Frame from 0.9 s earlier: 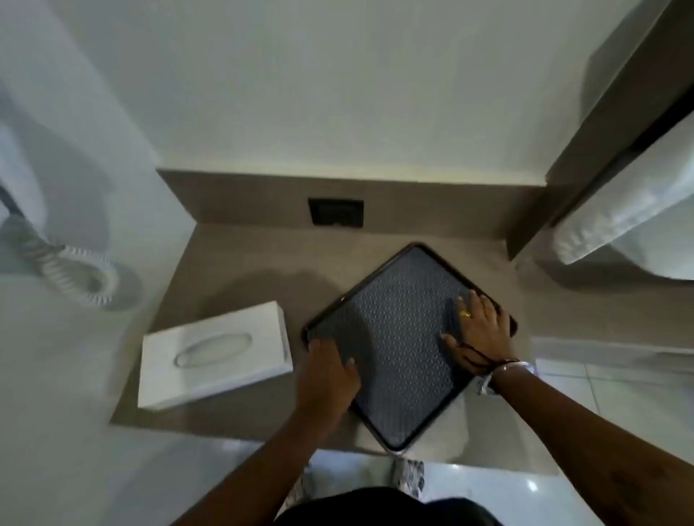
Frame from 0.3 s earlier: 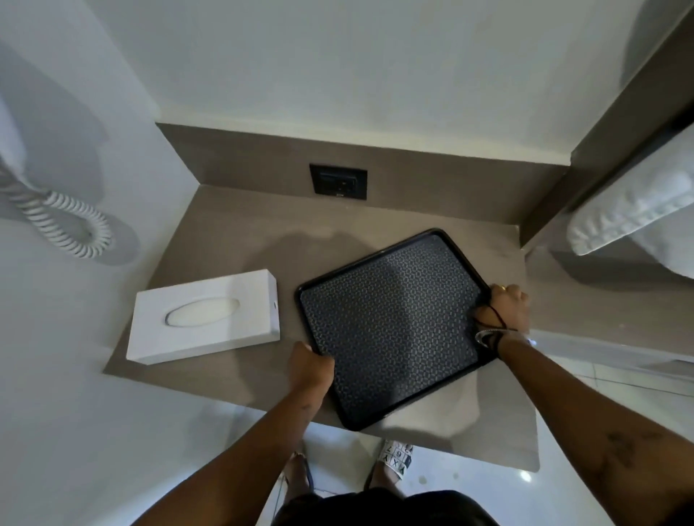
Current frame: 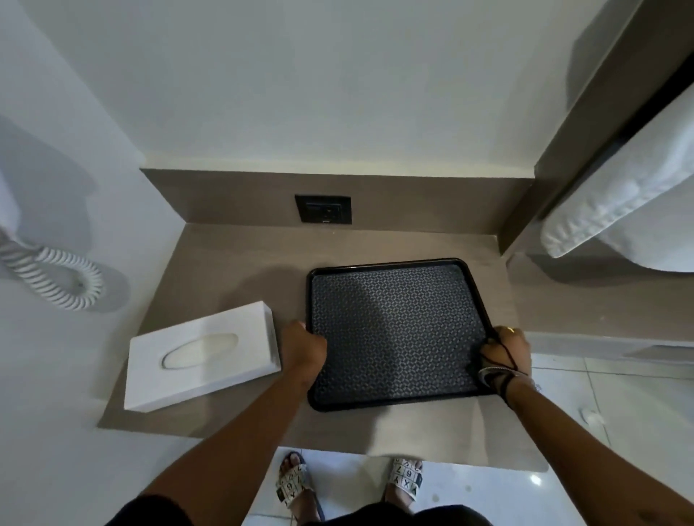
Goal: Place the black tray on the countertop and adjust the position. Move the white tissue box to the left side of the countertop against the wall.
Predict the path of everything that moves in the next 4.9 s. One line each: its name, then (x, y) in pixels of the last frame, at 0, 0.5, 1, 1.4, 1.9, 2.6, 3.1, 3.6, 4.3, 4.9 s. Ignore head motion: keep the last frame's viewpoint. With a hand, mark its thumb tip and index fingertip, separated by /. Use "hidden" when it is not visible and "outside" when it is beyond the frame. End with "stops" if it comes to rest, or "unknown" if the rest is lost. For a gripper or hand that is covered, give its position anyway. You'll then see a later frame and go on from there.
black rectangular tray: (397, 332) (382, 330) (381, 329) (380, 314) (379, 287) stops
white tissue box: (201, 354) (201, 354) (201, 354) (201, 354) (201, 354) (201, 354) (199, 354) (187, 325) (183, 269) (173, 258)
left hand: (314, 339)/(316, 340) (309, 329)/(299, 323) (357, 412)/(340, 362) (350, 402)/(337, 359) (352, 365)/(339, 330) (319, 347)/(305, 299) (192, 399)/(194, 309) (201, 358)/(172, 294) (214, 277)/(160, 258) (216, 291)/(184, 256)
right hand: (492, 350)/(490, 351) (469, 363)/(466, 364) (382, 414)/(412, 377) (382, 397)/(411, 364) (384, 357)/(408, 331) (338, 389)/(358, 346) (249, 418)/(285, 367) stops

